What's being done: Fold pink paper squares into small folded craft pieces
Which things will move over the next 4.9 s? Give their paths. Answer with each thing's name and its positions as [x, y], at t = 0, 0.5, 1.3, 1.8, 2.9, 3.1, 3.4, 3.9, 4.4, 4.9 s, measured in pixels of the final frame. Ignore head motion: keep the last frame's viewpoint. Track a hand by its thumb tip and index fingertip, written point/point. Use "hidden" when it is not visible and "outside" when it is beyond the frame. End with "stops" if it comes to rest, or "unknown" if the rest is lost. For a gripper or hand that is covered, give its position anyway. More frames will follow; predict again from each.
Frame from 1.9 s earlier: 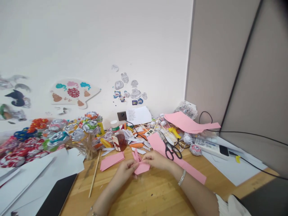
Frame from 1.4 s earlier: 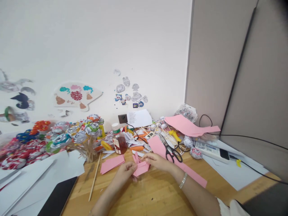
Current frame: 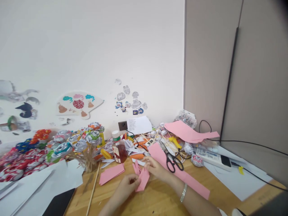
pink paper piece folded into a narrow strip: [143, 179] [136, 171] [139, 170] [140, 173] [140, 175] [141, 176] [141, 177] [140, 177] [140, 179] [141, 176]
left hand: [143, 180]/[138, 188] [139, 170]/[137, 172] [135, 170]/[136, 168] [136, 170]/[135, 173] [138, 173]/[139, 178] [139, 174]/[139, 179] [141, 174]/[141, 179] [139, 176]/[139, 181] [142, 174]/[141, 182] [141, 173]/[137, 182]
right hand: [145, 166]/[143, 163] [141, 174]/[142, 175] [145, 166]/[143, 164] [145, 168]/[142, 168] [143, 172]/[143, 173] [141, 174]/[141, 174] [142, 174]/[141, 175] [142, 174]/[142, 176] [141, 175]/[141, 177] [143, 171]/[144, 176]

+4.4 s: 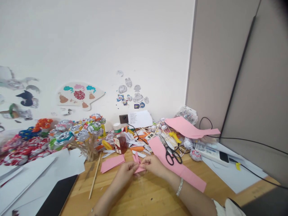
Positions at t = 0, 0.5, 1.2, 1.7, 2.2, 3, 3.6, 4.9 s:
pink paper piece folded into a narrow strip: [140, 169] [141, 167] [140, 164] [141, 165] [142, 168] [140, 166] [137, 163] [135, 164]
left hand: [142, 165]/[140, 172] [141, 164]/[137, 172] [138, 163]/[136, 169] [140, 165]/[139, 171] [141, 166]/[140, 172] [139, 164]/[139, 163] [136, 160]/[134, 166] [133, 157]/[130, 165]
right hand: [140, 166]/[140, 168] [143, 163]/[144, 167] [147, 157]/[145, 160] [144, 161]/[144, 163] [142, 164]/[143, 167] [141, 165]/[141, 165] [139, 166]/[139, 168] [137, 167]/[139, 172]

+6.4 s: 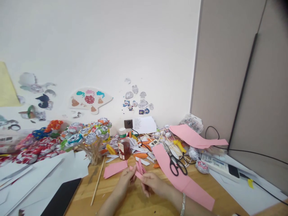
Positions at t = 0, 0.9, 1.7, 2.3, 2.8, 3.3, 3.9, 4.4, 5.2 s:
pink paper piece folded into a narrow strip: [138, 175] [133, 178] [145, 172] [144, 170] [144, 165] stops
pink paper rectangle: [116, 169] [116, 169] [116, 169] [116, 169] [117, 168] [119, 168] [138, 176] [139, 180] [142, 179]
left hand: [139, 168]/[133, 181] [140, 172]/[137, 190] [132, 163]/[133, 171] [140, 179]/[147, 175] unknown
right hand: [140, 177]/[144, 189] [139, 181]/[143, 195] [148, 163]/[151, 174] [149, 173]/[144, 169] [149, 170]/[145, 170] [150, 171]/[145, 171] [143, 173]/[142, 172] [143, 179]/[141, 164] [145, 177]/[145, 174]

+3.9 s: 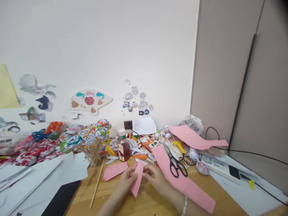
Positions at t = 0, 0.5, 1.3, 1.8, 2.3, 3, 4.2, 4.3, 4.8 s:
pink paper rectangle: [137, 178] [139, 182] [141, 181] [141, 184] [143, 183] [144, 179] [145, 175] stops
left hand: [140, 174]/[140, 172] [142, 177]/[146, 176] [147, 186]/[147, 178] [146, 179]/[143, 184] [145, 182]/[146, 189] [146, 180]/[147, 186] [147, 183]/[144, 187] [145, 181]/[143, 185] [147, 187]/[149, 189]
right hand: [143, 175]/[142, 174] [142, 181]/[140, 166] [145, 178]/[145, 176] [145, 171]/[145, 174] [146, 168]/[148, 171] [144, 174]/[145, 174] [144, 172]/[147, 173] [142, 178]/[143, 176] [144, 181]/[147, 188]

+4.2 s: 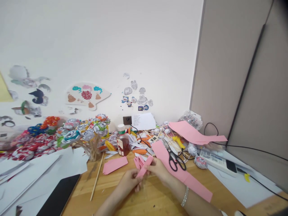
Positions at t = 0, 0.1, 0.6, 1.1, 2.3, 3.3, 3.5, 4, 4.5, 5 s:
pink paper rectangle: [144, 169] [143, 167] [144, 168] [142, 176] [136, 184] [136, 186] [137, 187] [136, 186] [137, 183] [140, 172]
left hand: [146, 176]/[143, 180] [144, 175]/[142, 179] [146, 180]/[148, 182] [147, 180]/[147, 185] [142, 169]/[144, 180] [145, 170]/[144, 182] [145, 171]/[146, 183] [144, 171]/[143, 183] [145, 174]/[144, 182] [144, 174]/[142, 181]
right hand: [143, 166]/[146, 167] [141, 172]/[142, 170] [144, 174]/[146, 181] unknown

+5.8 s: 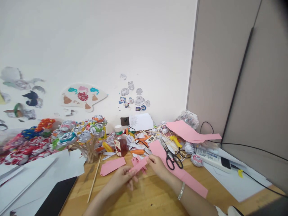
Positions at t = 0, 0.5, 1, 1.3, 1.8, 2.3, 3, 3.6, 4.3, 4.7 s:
pink paper rectangle: [138, 167] [136, 178] [139, 178] [141, 182] [145, 186] [141, 177] [145, 177] [145, 178] [144, 180] [144, 182]
left hand: [137, 169]/[137, 176] [143, 174]/[142, 173] [142, 171]/[142, 170] [140, 170]/[142, 168] [142, 172]/[142, 176] [137, 167]/[136, 170] [140, 168]/[139, 171] [140, 169]/[139, 174] stops
right hand: [146, 159]/[148, 165] [142, 166]/[140, 168] [142, 164]/[140, 171] [143, 167]/[139, 169] [142, 169]/[140, 172] [141, 172]/[135, 167] [141, 168]/[141, 169] [141, 168]/[141, 168] [142, 170]/[141, 170] [142, 170]/[142, 173]

